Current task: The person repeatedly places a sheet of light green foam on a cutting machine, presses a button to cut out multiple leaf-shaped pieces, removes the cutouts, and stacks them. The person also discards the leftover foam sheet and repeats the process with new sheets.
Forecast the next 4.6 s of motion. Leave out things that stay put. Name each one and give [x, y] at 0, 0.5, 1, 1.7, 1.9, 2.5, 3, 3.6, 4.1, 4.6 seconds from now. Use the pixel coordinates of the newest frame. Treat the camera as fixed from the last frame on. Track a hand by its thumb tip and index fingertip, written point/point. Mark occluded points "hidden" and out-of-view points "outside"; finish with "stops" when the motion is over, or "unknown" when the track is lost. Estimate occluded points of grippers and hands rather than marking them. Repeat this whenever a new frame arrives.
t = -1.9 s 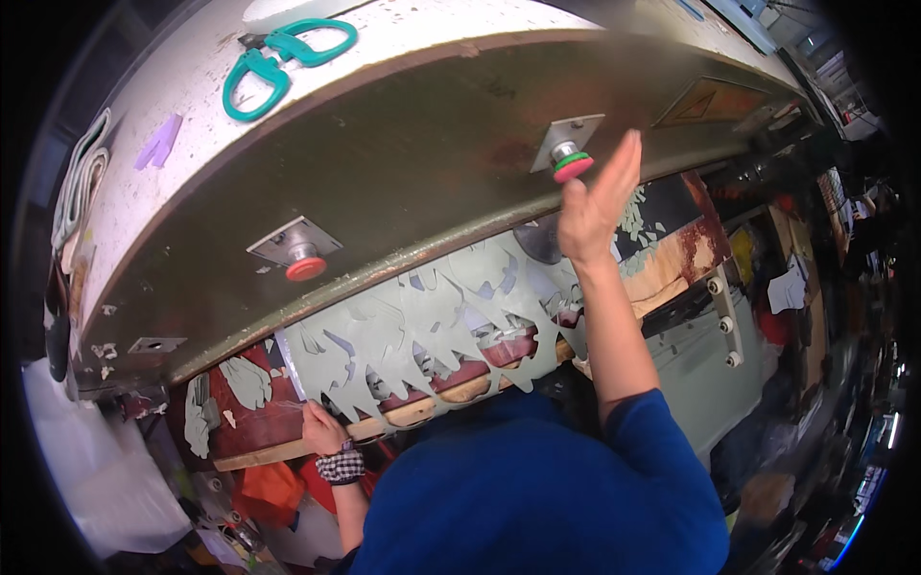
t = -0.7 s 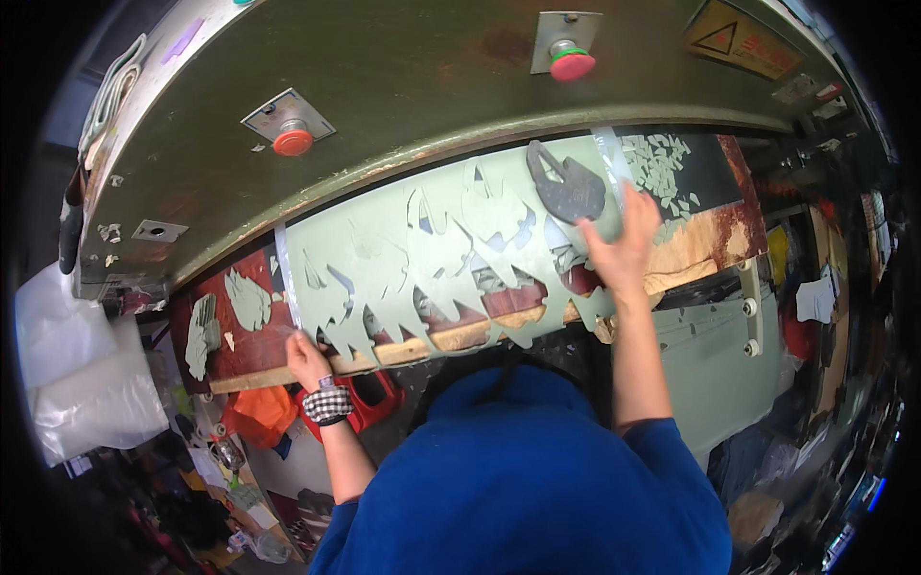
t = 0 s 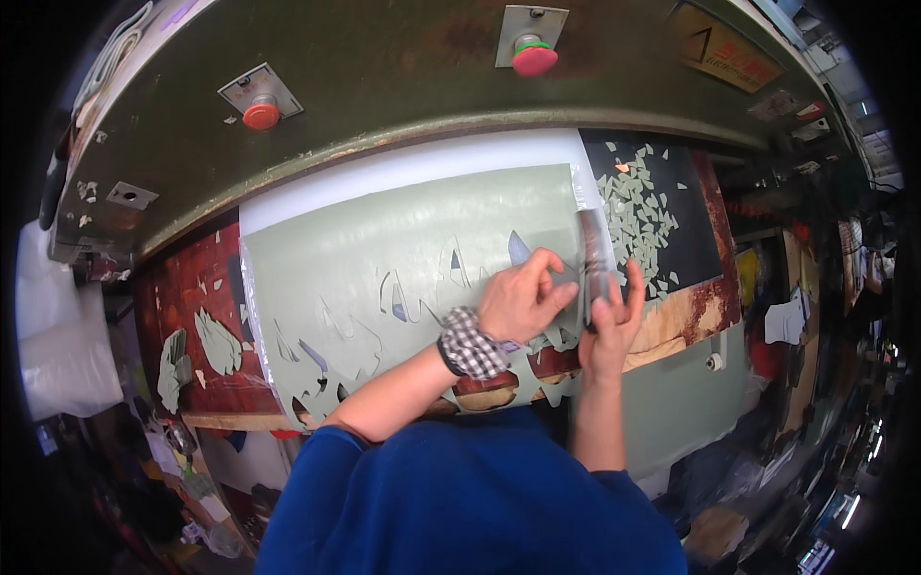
dark metal cutting die: [593, 266] [655, 268] [655, 290] [647, 305] stops
bunch of green leaf-shaped cutouts: [564, 259] [474, 269] [473, 272] [347, 321] [354, 324] [297, 342] [362, 304] [329, 280] [323, 306] [322, 308]
left hand: [567, 282]/[553, 269] [454, 261]/[442, 237] [470, 305]/[489, 272] [359, 360]/[368, 323] [361, 339]/[359, 309] [298, 361]/[295, 336] [342, 351]/[344, 342] [303, 312]/[293, 287] [326, 321]/[298, 299] [315, 321]/[303, 307]
right hand: [596, 299]/[627, 261] [650, 292]/[678, 284] [641, 294]/[667, 284] [531, 265]/[524, 273] [664, 220]/[685, 224] [376, 359]/[367, 342] [378, 239]/[359, 250] [360, 275]/[361, 201] [349, 311]/[334, 262] [347, 309]/[337, 288]

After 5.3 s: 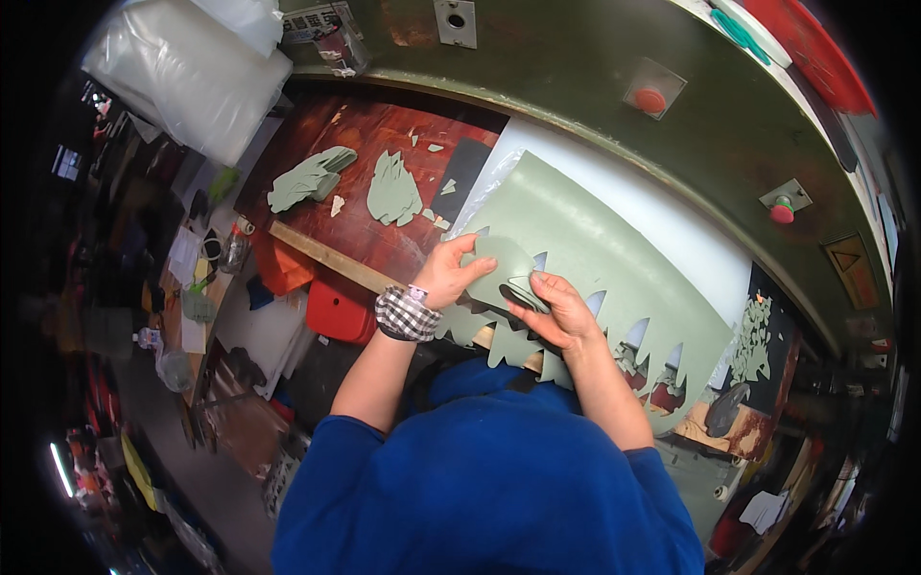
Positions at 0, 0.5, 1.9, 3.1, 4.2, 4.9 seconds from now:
bunch of green leaf-shaped cutouts: [507, 277] [474, 272] [445, 320] [377, 196] [385, 188] [385, 188]
left hand: [493, 263]/[500, 249] [459, 273]/[454, 260] [428, 318]/[428, 303] [364, 205]/[362, 204] [495, 222]/[500, 189] [508, 229]/[507, 195]
right hand: [535, 275]/[512, 276] [499, 294]/[534, 303] [474, 340]/[458, 338] [570, 318]/[563, 321] [716, 380]/[734, 383] [734, 439]/[728, 413]

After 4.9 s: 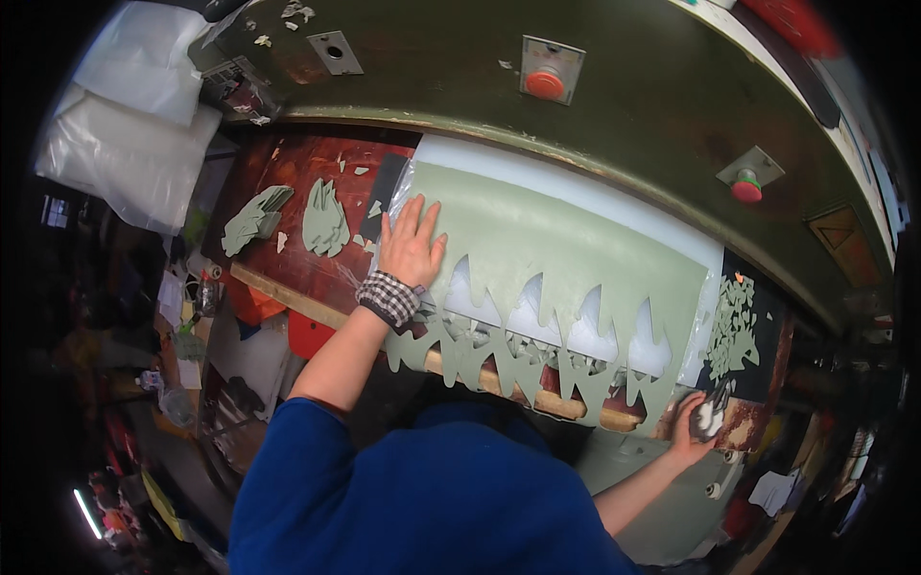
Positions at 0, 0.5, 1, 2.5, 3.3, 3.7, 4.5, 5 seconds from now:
dark metal cutting die: [711, 413] [496, 241] [456, 221] [454, 214] [536, 231] [610, 271] [530, 189] [530, 189]
sliding table with white cutting board: [554, 252] [554, 252] [554, 252] [501, 265] [511, 217] stops
bunch of green leaf-shaped cutouts: hidden hidden hidden hidden [518, 248] [430, 240] [389, 239] [389, 202]
left hand: [439, 238]/[434, 204] [424, 234]/[405, 198] [419, 230]/[399, 195] [372, 268]/[371, 261] [490, 256]/[478, 244] [410, 230]/[410, 238] [365, 232]/[370, 234] [382, 202]/[377, 202]
right hand: [724, 430]/[716, 401] [488, 286]/[535, 234] [470, 264]/[485, 200] [556, 272]/[592, 244] [541, 267]/[564, 237] [621, 301]/[632, 277] [660, 212]/[710, 207] [675, 192]/[741, 212]

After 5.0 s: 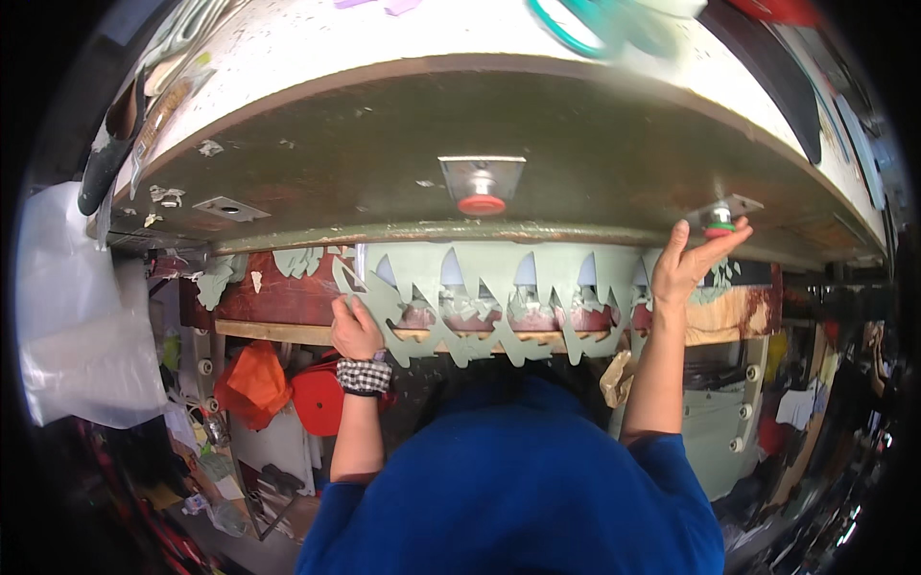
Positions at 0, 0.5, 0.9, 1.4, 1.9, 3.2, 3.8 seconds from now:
dark metal cutting die: [528, 276] [528, 276] [526, 285] [626, 314] [649, 356] [607, 303] [688, 314]
sliding table with white cutting board: [504, 273] [524, 266] [541, 261] stops
bunch of green leaf-shaped cutouts: [363, 292] [300, 266] [341, 266] [414, 268] [428, 284] [447, 225] [425, 286]
left hand: [356, 297]/[350, 296] [333, 306]/[326, 295] [355, 272]/[344, 262] [395, 278]/[384, 272] [419, 297]/[409, 284] [441, 244]/[440, 223] [424, 307]/[412, 286]
right hand: [674, 223]/[743, 231] [580, 307]/[606, 293] [503, 299]/[534, 254] [626, 322]/[623, 281] [624, 371]/[655, 336] [578, 321]/[611, 290] [662, 332]/[695, 295]

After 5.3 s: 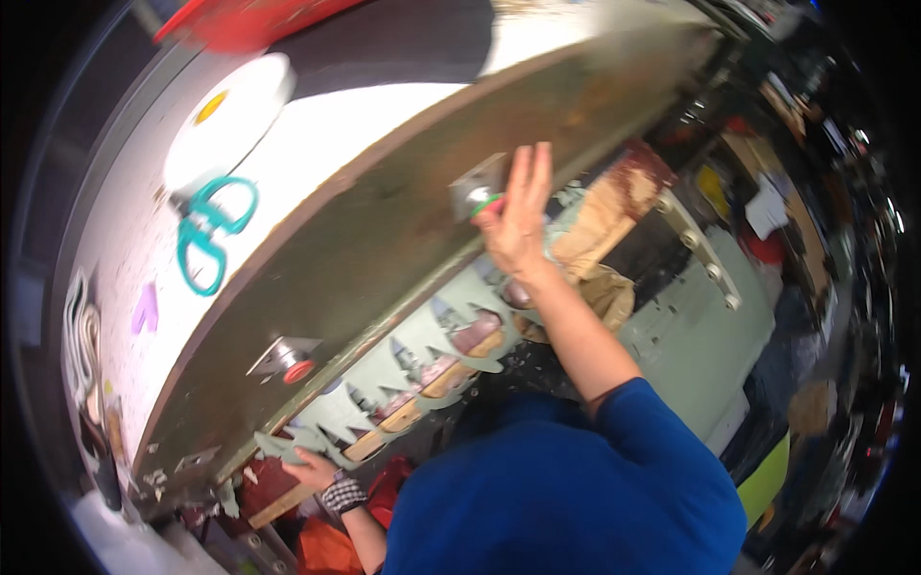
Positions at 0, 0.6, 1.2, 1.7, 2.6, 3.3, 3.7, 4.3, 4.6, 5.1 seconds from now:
dark metal cutting die: [491, 269] [491, 269] [495, 352] [576, 294] [646, 274] stops
sliding table with white cutting board: [403, 348] [409, 251] [421, 314] stops
bunch of green leaf-shaped cutouts: [288, 443] [309, 420] [334, 394] [534, 297] [521, 336] [502, 358] [497, 347] [493, 354] stops
left hand: [295, 449]/[281, 456] [355, 349]/[326, 340] [346, 395]/[323, 388] [522, 328]/[507, 304] [497, 367]/[496, 345] [484, 355]/[476, 349] [476, 355]/[471, 351] [474, 360]/[470, 356] stops
right hand: [475, 217]/[530, 152] [526, 247]/[533, 237] [482, 366]/[468, 309] [581, 296]/[553, 280] [567, 315]/[559, 296] [507, 348]/[497, 352] [492, 351]/[498, 354] [638, 262]/[639, 282] [541, 321]/[543, 303] [508, 311]/[504, 325]

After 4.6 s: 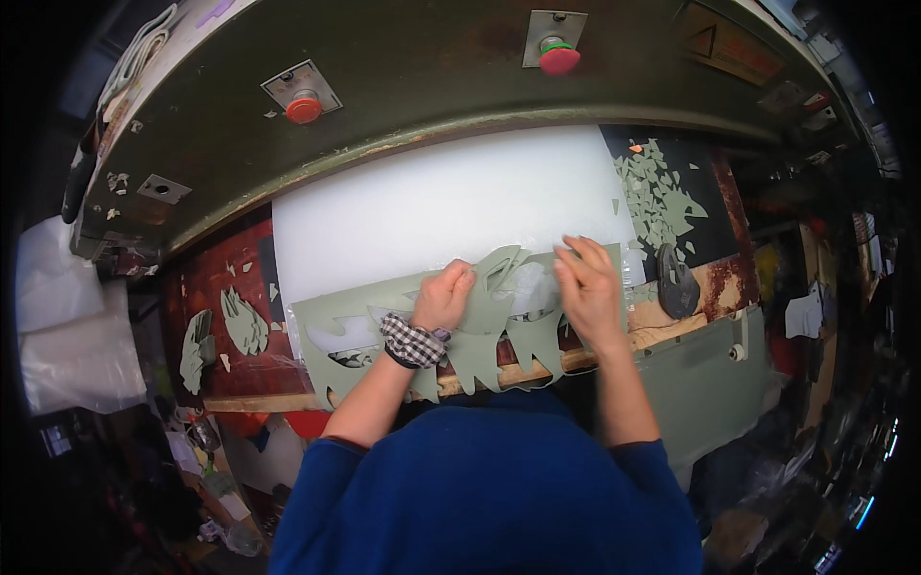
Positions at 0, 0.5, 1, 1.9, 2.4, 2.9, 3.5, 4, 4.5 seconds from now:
light green foam sheet: [463, 323] [463, 323] [463, 323] [463, 323] [463, 323] [463, 323] [463, 323] [480, 306] [474, 325]
bunch of green leaf-shaped cutouts: [492, 285] [495, 285] [498, 279] [450, 296] [443, 302] [412, 307] [335, 293] [243, 317] hidden
left hand: [471, 274]/[472, 273] [474, 277]/[473, 276] [472, 274]/[472, 274] [425, 306]/[424, 286] [411, 311]/[408, 293] [389, 309]/[393, 297] [312, 313]/[305, 299] [253, 341]/[248, 336] [314, 330]/[299, 308]
right hand: [556, 265]/[565, 250] [529, 236]/[519, 252] [594, 252]/[592, 248] [447, 288]/[443, 288] [438, 290]/[439, 290] [412, 307]/[415, 302] [463, 309]/[467, 322] [626, 299]/[642, 286] [607, 363]/[606, 362]

